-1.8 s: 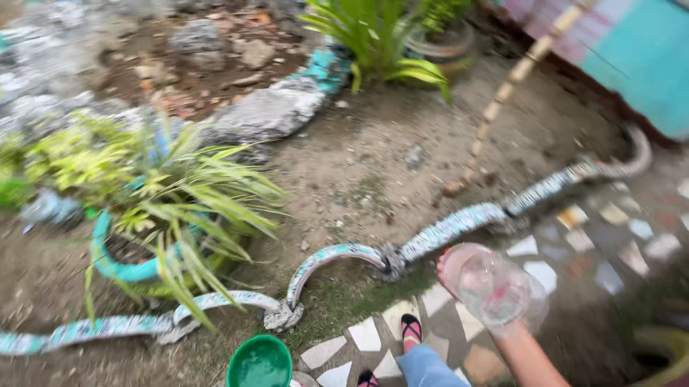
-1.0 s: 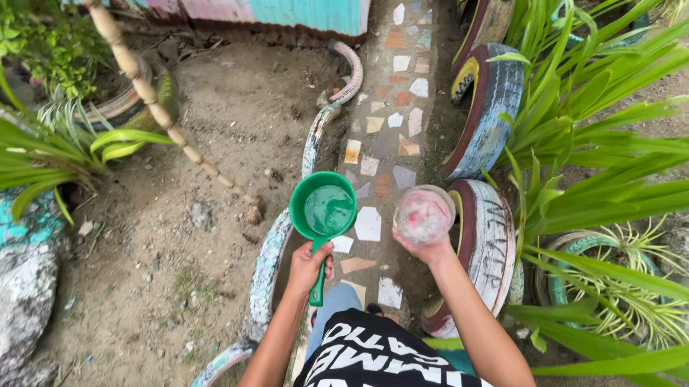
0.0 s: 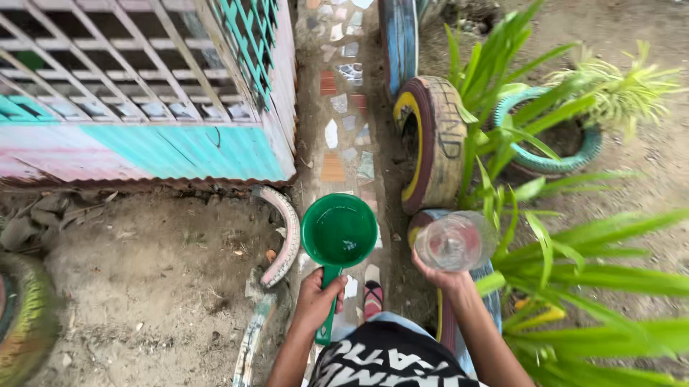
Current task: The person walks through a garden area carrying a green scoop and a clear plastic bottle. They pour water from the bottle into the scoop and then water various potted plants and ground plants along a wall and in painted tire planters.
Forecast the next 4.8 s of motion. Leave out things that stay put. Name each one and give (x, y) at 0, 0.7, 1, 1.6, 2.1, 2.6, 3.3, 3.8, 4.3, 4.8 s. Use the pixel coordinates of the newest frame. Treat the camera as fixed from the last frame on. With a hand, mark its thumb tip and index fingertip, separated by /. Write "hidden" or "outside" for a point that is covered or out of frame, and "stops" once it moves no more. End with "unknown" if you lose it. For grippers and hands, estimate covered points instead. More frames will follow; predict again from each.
green plastic scoop: (339, 233) outside outside outside outside outside outside outside outside outside
clear plastic bottle with red cap: (455, 241) outside outside outside outside outside outside outside outside outside
left hand: (343, 276)/(341, 279) (333, 16)/(333, 19) outside outside outside outside outside outside outside outside
right hand: (451, 230)/(437, 227) outside outside outside outside outside outside outside outside outside

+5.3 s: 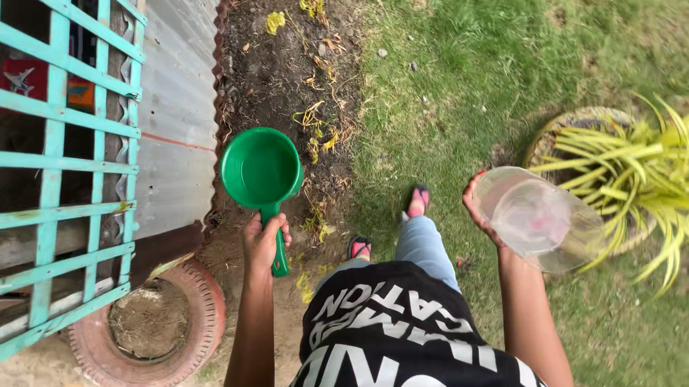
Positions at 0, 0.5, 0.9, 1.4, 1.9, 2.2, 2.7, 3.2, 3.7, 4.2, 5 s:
green plastic scoop: (262, 171) (285, 76) (273, 42) (254, 37) (266, 20) outside outside outside outside outside outside
clear plastic bottle with red cap: (536, 217) outside outside outside outside outside outside outside outside outside outside
left hand: (281, 217)/(281, 220) (322, 109)/(324, 113) (310, 56)/(312, 59) (299, 41)/(303, 46) (308, 26)/(312, 31) outside outside outside outside outside outside
right hand: (526, 183)/(498, 175) outside outside outside outside outside outside outside outside outside outside

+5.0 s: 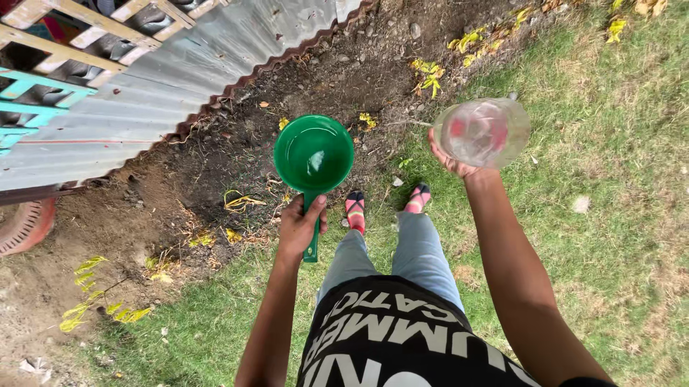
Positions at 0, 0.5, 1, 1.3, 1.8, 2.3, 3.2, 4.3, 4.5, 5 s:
green plastic scoop: (314, 157) (357, 141) (400, 121) (428, 113) (458, 98) (507, 32) outside outside outside outside
clear plastic bottle with red cap: (480, 133) (540, 69) (598, 21) outside outside outside outside outside outside outside
left hand: (322, 197)/(323, 203) (372, 179)/(373, 187) (418, 159)/(418, 165) (444, 153)/(445, 162) (474, 134)/(473, 144) (521, 71)/(517, 85) (607, 7)/(596, 21) outside outside outside
right hand: (484, 107)/(455, 111) (527, 47)/(501, 56) (595, 7)/(559, 17) outside/(592, 4) outside outside outside outside outside outside

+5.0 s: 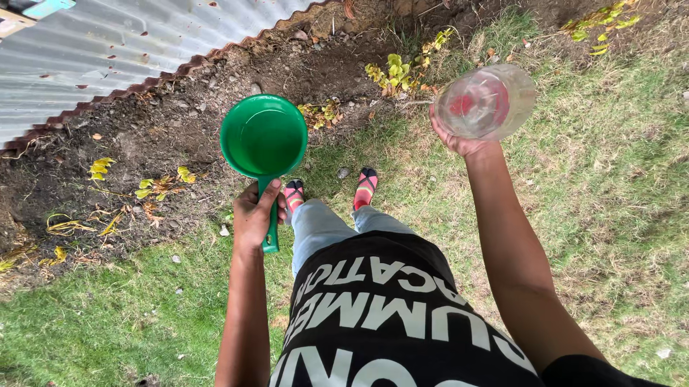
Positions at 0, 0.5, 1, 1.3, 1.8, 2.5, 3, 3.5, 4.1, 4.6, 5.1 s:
green plastic scoop: (264, 139) (261, 151) (215, 179) (200, 189) (239, 161) (355, 128) (383, 111) (417, 57) (492, 16) outside outside
clear plastic bottle with red cap: (484, 103) (455, 103) (399, 108) (428, 110) (527, 60) (590, 63) (596, 62) (593, 67) (619, 64) outside outside
left hand: (276, 182)/(281, 188) (274, 191)/(279, 201) (231, 220)/(236, 227) (215, 226)/(223, 234) (255, 197)/(262, 208) (367, 170)/(370, 179) (395, 158)/(392, 168) (417, 110)/(410, 115) (473, 74)/(459, 82) (566, 41)/(557, 44) (650, 27)/(640, 33)
right hand: (480, 91)/(450, 96) (453, 85)/(422, 91) (396, 91)/(361, 98) (416, 84)/(386, 96) (517, 46)/(473, 53) (584, 44)/(554, 46) (594, 42)/(561, 45) (580, 36)/(561, 43) (627, 41)/(594, 35) outside outside

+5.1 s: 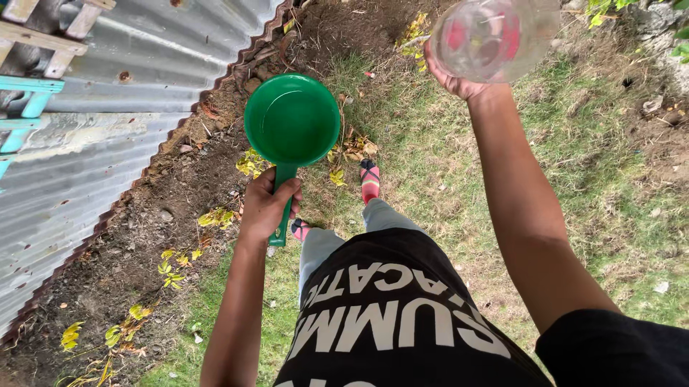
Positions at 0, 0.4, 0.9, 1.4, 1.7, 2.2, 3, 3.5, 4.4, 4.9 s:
green plastic scoop: (292, 123) (289, 117) (284, 120) (284, 126) (281, 129) (308, 96) outside outside outside outside
clear plastic bottle with red cap: (493, 35) (482, 19) outside (469, 20) (451, 40) (509, 54) outside outside outside outside
left hand: (296, 180)/(297, 182) (299, 174)/(300, 177) (296, 176)/(296, 177) (294, 180)/(295, 181) (292, 183)/(292, 184) (307, 143)/(309, 146) (615, 2)/(606, 7) outside outside outside
right hand: (492, 23)/(450, 26) (486, 2)/(442, 12) outside outside/(438, 7) (449, 13)/(426, 22) (532, 22)/(509, 18) outside outside outside outside

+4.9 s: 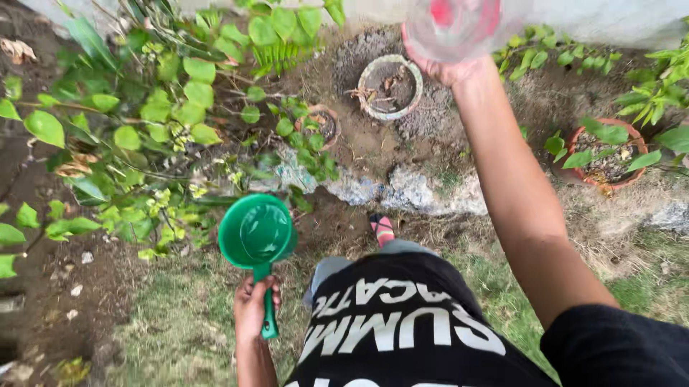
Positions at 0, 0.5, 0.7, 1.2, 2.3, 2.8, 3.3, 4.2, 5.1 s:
green plastic scoop: (257, 232) (291, 219) (301, 208) (299, 217) (292, 257) (293, 262) (287, 258) (311, 210) (331, 232)
clear plastic bottle with red cap: (465, 19) outside outside (460, 8) (361, 69) (349, 64) (375, 37) (513, 77) (639, 123)
left hand: (269, 283)/(273, 284) (307, 263)/(312, 264) (319, 254)/(323, 257) (319, 261)/(323, 263) (322, 296)/(326, 296) (324, 298)/(329, 301) (319, 294)/(322, 293) (315, 260)/(318, 261) (330, 278)/(332, 280)
right hand: (466, 8)/(428, 17) outside outside/(420, 5) (453, 2)/(421, 16) (355, 53)/(324, 82) (336, 54)/(311, 81) (363, 23)/(331, 55) (525, 42)/(489, 46) (640, 109)/(603, 103)

